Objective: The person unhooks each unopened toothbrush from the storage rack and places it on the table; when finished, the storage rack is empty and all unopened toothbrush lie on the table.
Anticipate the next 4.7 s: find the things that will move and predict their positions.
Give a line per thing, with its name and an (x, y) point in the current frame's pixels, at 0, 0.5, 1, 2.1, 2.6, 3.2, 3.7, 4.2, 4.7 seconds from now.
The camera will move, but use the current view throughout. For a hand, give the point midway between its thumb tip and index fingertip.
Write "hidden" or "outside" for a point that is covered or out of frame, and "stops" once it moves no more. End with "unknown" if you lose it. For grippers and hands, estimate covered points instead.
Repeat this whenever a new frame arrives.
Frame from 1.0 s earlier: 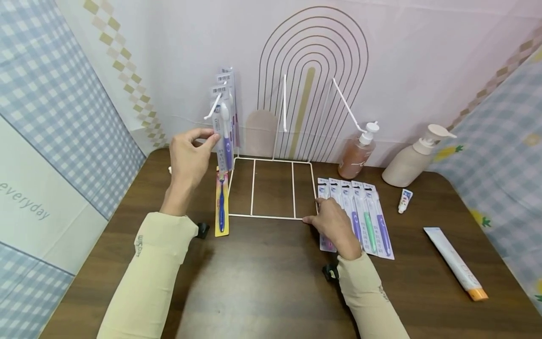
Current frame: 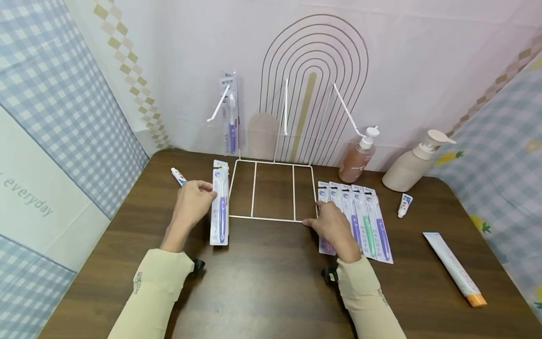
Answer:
left hand: (217, 189) (209, 193) (208, 192) (210, 194) (210, 195) (212, 194) (212, 195) (222, 151) (228, 126)

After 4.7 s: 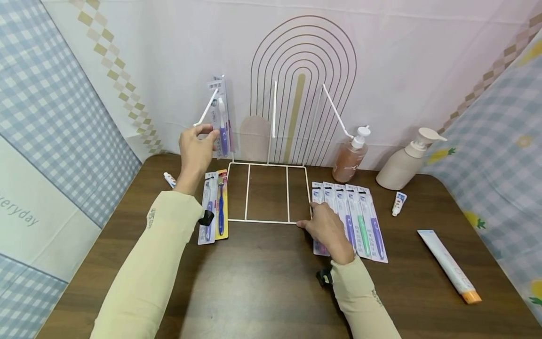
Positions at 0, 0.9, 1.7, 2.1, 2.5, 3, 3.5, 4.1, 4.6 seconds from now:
packaged purple toothbrush: (220, 120) (220, 151) (196, 205) (195, 208) (195, 210) stops
packaged pink toothbrush: hidden (221, 115) (221, 115) (221, 115) (221, 115) (221, 115) (221, 115) (239, 117) (249, 121)
left hand: (219, 129) (217, 156) (194, 197) (197, 202) (195, 205) (190, 201) (207, 147) (227, 115) (238, 121)

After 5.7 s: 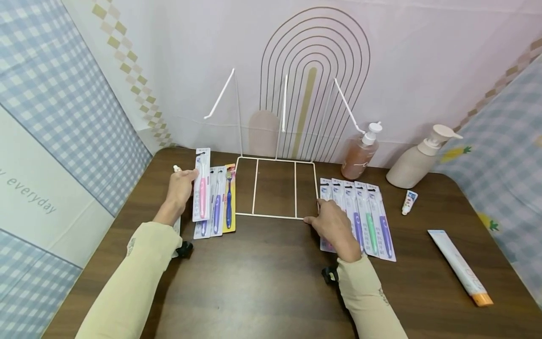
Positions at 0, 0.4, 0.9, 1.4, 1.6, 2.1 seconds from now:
packaged pink toothbrush: (202, 185) (196, 188) (195, 191) (197, 195) (197, 198) (196, 200)
left hand: (203, 171) (197, 174) (198, 179) (199, 185) (198, 186) (196, 190)

